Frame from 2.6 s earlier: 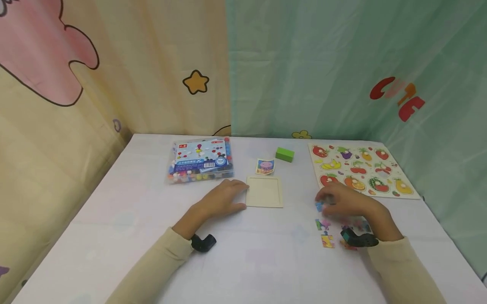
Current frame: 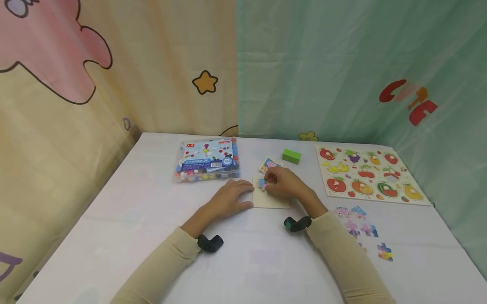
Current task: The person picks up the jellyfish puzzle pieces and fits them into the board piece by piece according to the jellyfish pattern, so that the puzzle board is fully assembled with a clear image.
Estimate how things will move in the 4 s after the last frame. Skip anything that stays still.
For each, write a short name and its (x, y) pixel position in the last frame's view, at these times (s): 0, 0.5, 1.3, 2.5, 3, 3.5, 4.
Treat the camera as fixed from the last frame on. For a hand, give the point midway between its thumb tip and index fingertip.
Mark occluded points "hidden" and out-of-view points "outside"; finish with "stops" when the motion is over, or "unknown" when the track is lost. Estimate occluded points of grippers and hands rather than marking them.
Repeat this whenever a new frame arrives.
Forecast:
right hand: (264, 185) (262, 184) (262, 183) (282, 179) (337, 210) (339, 214) (344, 214)

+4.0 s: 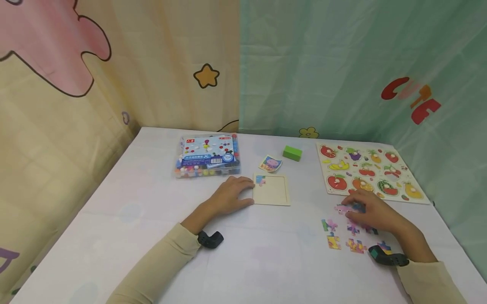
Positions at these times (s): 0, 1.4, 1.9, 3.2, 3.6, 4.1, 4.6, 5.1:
pink puzzle piece with jellyfish eyes: (342, 209) (281, 183) (269, 181) stops
right hand: (345, 212) (281, 184) (271, 182) (269, 181) (269, 181) (270, 180) (292, 178) (346, 202)

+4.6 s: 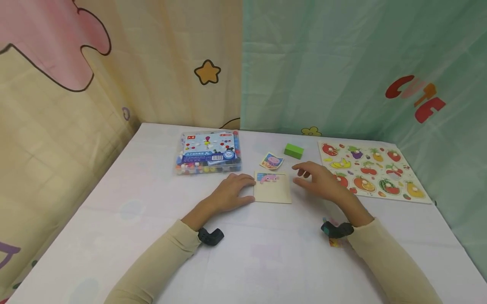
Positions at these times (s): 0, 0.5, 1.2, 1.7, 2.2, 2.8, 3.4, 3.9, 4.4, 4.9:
light blue corner puzzle piece: (360, 208) (360, 208) (360, 208) (360, 208) (359, 207) (359, 207) (359, 205) (320, 182) (282, 173) (282, 179)
right hand: (293, 176) (347, 201) (360, 209) (363, 208) (364, 209) (364, 210) (364, 206) (324, 184) (283, 174) (284, 181)

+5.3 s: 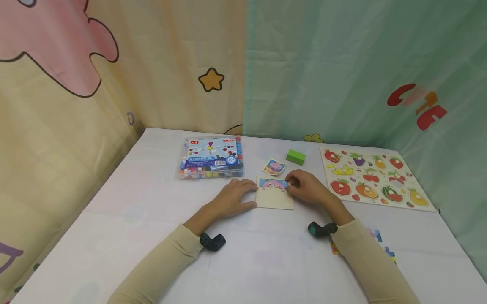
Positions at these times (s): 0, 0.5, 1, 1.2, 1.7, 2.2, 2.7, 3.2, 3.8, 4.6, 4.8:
right hand: (286, 186) (286, 185) (284, 186) (283, 185) (282, 185) (282, 185) (281, 185) (281, 186) (281, 183) (316, 206) (329, 221)

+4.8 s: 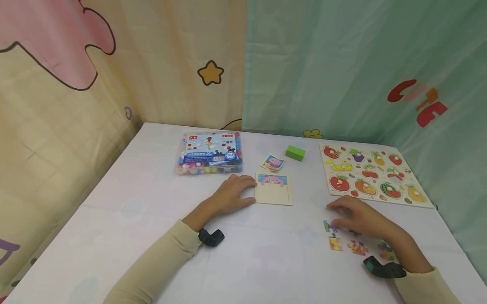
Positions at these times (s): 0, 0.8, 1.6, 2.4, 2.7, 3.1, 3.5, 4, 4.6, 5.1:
green and pink puzzle piece: (330, 225) (330, 225) (330, 223) (299, 185) (272, 182) (264, 183) stops
right hand: (328, 217) (335, 229) (337, 226) (304, 187) (280, 184) (269, 187) (269, 187) (266, 187) stops

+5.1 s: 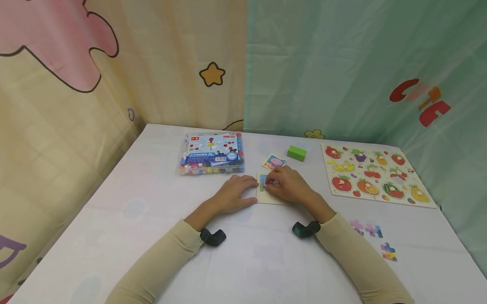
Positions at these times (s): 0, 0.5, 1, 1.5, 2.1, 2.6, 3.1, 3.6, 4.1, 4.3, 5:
right hand: (265, 187) (264, 189) (265, 188) (265, 187) (292, 184) (354, 222) (360, 228) stops

